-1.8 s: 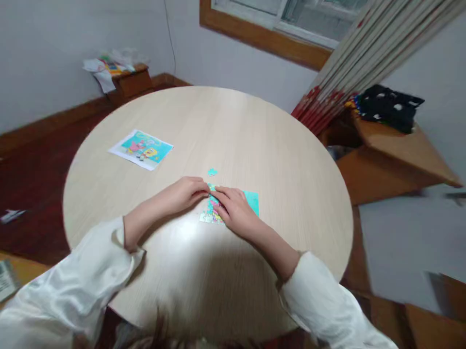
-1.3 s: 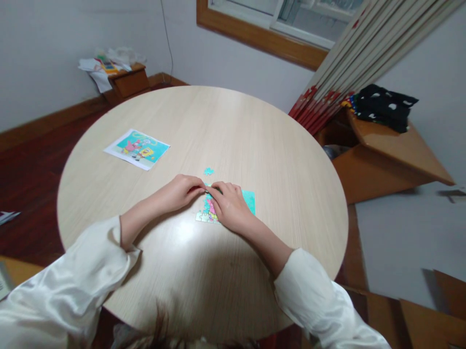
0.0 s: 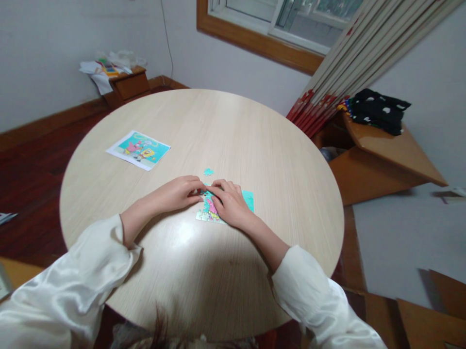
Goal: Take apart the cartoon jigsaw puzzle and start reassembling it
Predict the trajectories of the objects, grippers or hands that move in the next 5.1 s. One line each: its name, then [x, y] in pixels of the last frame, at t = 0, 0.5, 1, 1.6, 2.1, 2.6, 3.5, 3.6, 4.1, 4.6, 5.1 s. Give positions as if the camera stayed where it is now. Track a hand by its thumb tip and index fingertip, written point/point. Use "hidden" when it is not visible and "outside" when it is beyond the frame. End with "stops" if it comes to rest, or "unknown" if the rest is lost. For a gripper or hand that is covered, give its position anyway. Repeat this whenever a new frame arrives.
turquoise puzzle piece: [208, 172] [208, 172] [208, 172] [208, 172] [208, 172] [207, 174] [215, 174] [214, 174] [215, 172] [220, 171] [213, 188]
turquoise puzzle piece: hidden hidden hidden hidden hidden [189, 178] [208, 177] [208, 177] [209, 176] [202, 171] [197, 177]
left hand: [204, 196]/[206, 196] [203, 196]/[198, 201] [204, 205]/[199, 210] [202, 195]/[207, 193] [204, 193]/[210, 193] [184, 181]/[188, 183] [204, 177]/[206, 177] [205, 177]/[205, 177] [207, 177]/[206, 178] [202, 169]/[205, 171] [201, 173]/[202, 172]
right hand: [213, 197]/[201, 187] [213, 197]/[203, 189] [212, 198]/[202, 189] [218, 193]/[207, 186] [221, 190]/[215, 189] [212, 174]/[208, 174] [219, 175]/[217, 173] [219, 175]/[217, 174] [220, 173]/[216, 171] [225, 171]/[216, 169] [215, 190]/[220, 188]

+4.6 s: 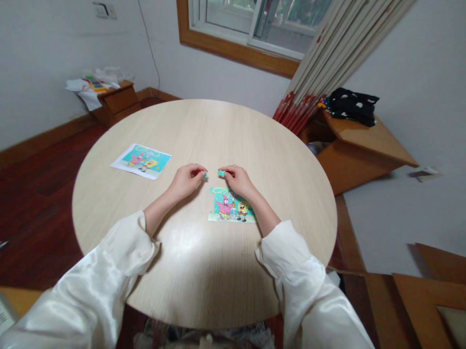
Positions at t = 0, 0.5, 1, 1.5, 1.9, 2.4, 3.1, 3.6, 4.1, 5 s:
cartoon jigsaw puzzle: [233, 205] [233, 205] [233, 205] [233, 205] [233, 205] [233, 205] [233, 205] [242, 204] [251, 203] [253, 204]
turquoise puzzle piece: [221, 174] [219, 189] [217, 191] [203, 187] [193, 184] [192, 184] [193, 183] [199, 184] [215, 185] [229, 203]
turquoise puzzle piece: [205, 175] [201, 181] [200, 192] [199, 204] stops
turquoise puzzle piece with white back: hidden hidden hidden hidden [185, 195] [185, 205] stops
left hand: [205, 173]/[207, 175] [204, 178]/[205, 176] [219, 189]/[214, 193] [202, 202]/[194, 205] [197, 188]/[193, 196] [189, 184]/[186, 190] [191, 185]/[192, 183] [198, 186]/[196, 185] [214, 186]/[211, 184] [225, 199]/[219, 197]
right hand: [225, 173]/[217, 172] [220, 191]/[224, 189] [216, 193]/[221, 190] [220, 192]/[222, 188] [221, 192]/[222, 189] [221, 191]/[222, 189] [262, 174]/[260, 171] [233, 209]/[237, 190] [241, 205]/[246, 186] [227, 202]/[226, 203]

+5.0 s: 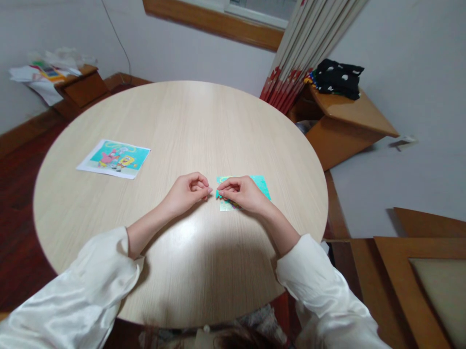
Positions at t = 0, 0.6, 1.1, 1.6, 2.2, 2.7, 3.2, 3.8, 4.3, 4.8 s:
turquoise puzzle piece: [187, 200] [187, 200] [187, 200] [187, 200] [187, 200] [188, 198] [210, 191] [220, 181] stops
left hand: [214, 192]/[207, 190] [216, 212]/[221, 214] [214, 212]/[222, 213] [212, 212]/[222, 213] [179, 198]/[179, 192] [183, 201]/[187, 200] [215, 188]/[204, 190] [213, 198]/[217, 201] [213, 208]/[221, 207] [213, 208]/[222, 208]
right hand: [217, 194]/[216, 195] [220, 197]/[220, 200] [223, 197]/[222, 201] [222, 198]/[221, 201] [236, 172]/[236, 176] [230, 175]/[232, 179] [215, 187]/[210, 186] [224, 185]/[219, 183] [223, 190]/[217, 189] [223, 189]/[222, 183]

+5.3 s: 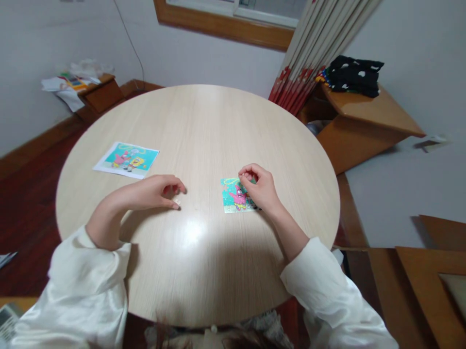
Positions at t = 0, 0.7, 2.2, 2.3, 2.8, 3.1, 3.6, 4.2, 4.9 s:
turquoise puzzle piece with white back: hidden [217, 194] [223, 186] [222, 189] [225, 190] [225, 190] hidden hidden hidden
left hand: [179, 207]/[183, 196] [217, 195]/[215, 203] [209, 186]/[215, 187] [211, 192]/[221, 191] [216, 200]/[228, 194] [217, 202]/[228, 193] [223, 201]/[229, 193] [248, 200]/[239, 181] [177, 173]/[183, 167]
right hand: [242, 177]/[240, 177] [215, 191]/[213, 187] [226, 186]/[224, 187] [226, 186]/[224, 188] [228, 188]/[225, 191] [228, 188]/[225, 191] [261, 166]/[260, 166] [295, 183]/[294, 168] [242, 188]/[249, 171]

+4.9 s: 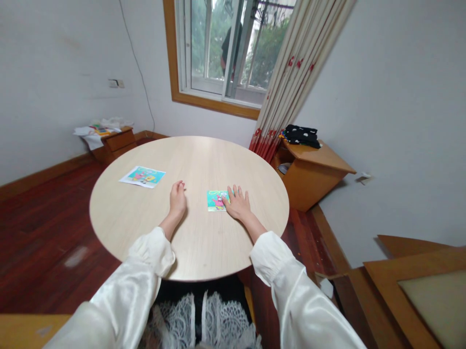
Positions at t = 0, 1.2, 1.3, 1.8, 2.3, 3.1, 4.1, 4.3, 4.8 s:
cartoon jigsaw puzzle: [223, 201] [214, 199] [214, 200] [214, 199] [212, 199] [212, 196] [209, 189] [209, 184] [209, 181]
left hand: [179, 184]/[183, 182] [198, 199]/[199, 201] [199, 199]/[199, 201] [197, 198]/[198, 200] [202, 198]/[198, 189] [210, 198]/[205, 189] [208, 189]/[201, 183] [207, 184]/[201, 178] [206, 186]/[200, 174]
right hand: [222, 196]/[229, 187] [234, 196]/[232, 197] [235, 195]/[231, 197] [236, 195]/[232, 197] [219, 198]/[227, 188] [213, 197]/[221, 189] [211, 189]/[218, 182] unknown

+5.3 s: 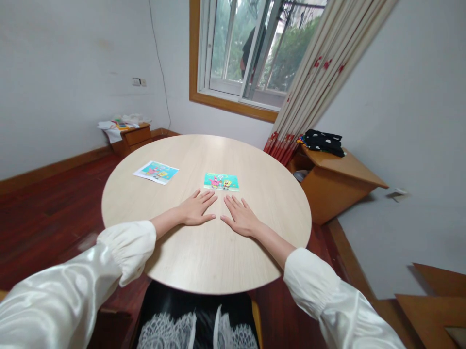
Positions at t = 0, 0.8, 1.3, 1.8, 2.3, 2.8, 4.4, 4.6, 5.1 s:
cartoon reference picture sheet: [157, 173] [160, 173] [176, 178] stops
left hand: [216, 217]/[218, 198] [174, 185]/[164, 179] [207, 210]/[207, 194] [210, 222]/[214, 201] unknown

